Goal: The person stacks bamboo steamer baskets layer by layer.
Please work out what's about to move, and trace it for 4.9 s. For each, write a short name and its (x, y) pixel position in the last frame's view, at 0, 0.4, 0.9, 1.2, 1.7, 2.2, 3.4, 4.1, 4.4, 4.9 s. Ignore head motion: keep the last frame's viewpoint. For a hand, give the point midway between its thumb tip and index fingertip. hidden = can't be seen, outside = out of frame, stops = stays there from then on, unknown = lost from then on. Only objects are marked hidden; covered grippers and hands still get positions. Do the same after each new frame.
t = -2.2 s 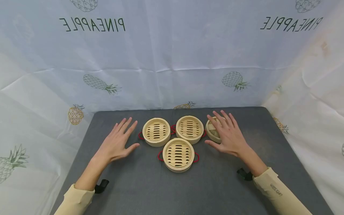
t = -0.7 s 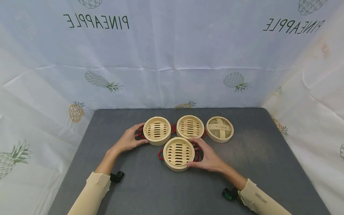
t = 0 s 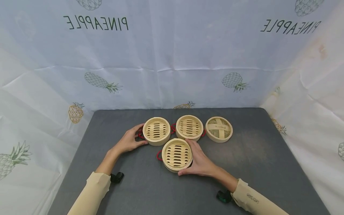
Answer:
bamboo steamer basket with red handles: (177, 155) (177, 155) (177, 153) (176, 150) (173, 142) (169, 136) (162, 131) (161, 130) (159, 129) (158, 128)
right hand: (181, 156) (180, 156) (180, 153) (179, 151) (176, 142) (172, 136) (166, 131) (164, 129) (163, 128) (161, 127)

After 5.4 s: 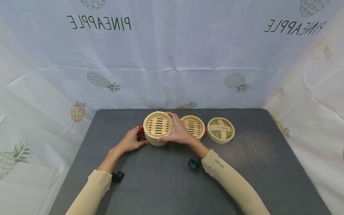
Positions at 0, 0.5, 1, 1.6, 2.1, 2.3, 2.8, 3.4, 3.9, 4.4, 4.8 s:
right hand: (161, 125) (159, 124) (159, 123) (159, 123) (160, 123) (163, 123) (177, 122) (190, 127) (190, 127) (191, 129) (192, 133)

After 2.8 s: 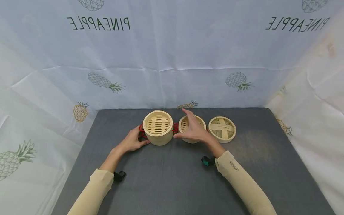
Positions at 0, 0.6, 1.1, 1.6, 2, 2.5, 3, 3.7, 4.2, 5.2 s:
bamboo steamer basket with red handles: (192, 128) (192, 129) (192, 129) (193, 130) (193, 134) (193, 139) (191, 140) (188, 137) (184, 135) (178, 133)
right hand: (177, 122) (190, 126) (191, 127) (192, 129) (193, 132) (192, 138) (190, 141) (187, 138) (184, 135) (177, 133)

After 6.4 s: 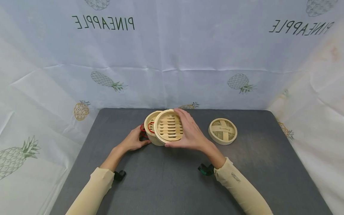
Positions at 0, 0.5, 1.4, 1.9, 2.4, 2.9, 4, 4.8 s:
bamboo steamer basket with red handles: (170, 127) (166, 125) (163, 123) (161, 121) (159, 119) stops
right hand: (169, 127) (166, 125) (163, 122) (160, 121) (158, 118) stops

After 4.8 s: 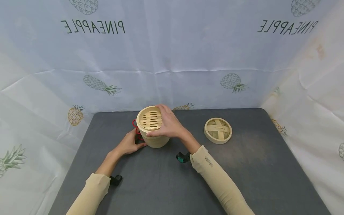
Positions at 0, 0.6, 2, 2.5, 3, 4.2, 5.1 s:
right hand: (150, 120) (151, 120) (161, 119) (170, 119) (179, 120) (202, 125) (216, 126)

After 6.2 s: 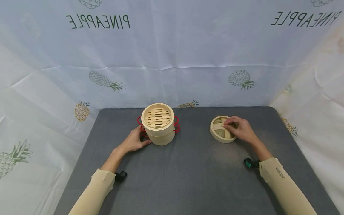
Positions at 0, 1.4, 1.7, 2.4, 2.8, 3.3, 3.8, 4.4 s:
woven bamboo steamer lid: (224, 129) (220, 126) (218, 123) (210, 120) (206, 117) (200, 115) (192, 114) (183, 113)
right hand: (226, 127) (223, 123) (221, 121) (212, 118) (209, 115) (204, 112) (196, 112) (186, 110)

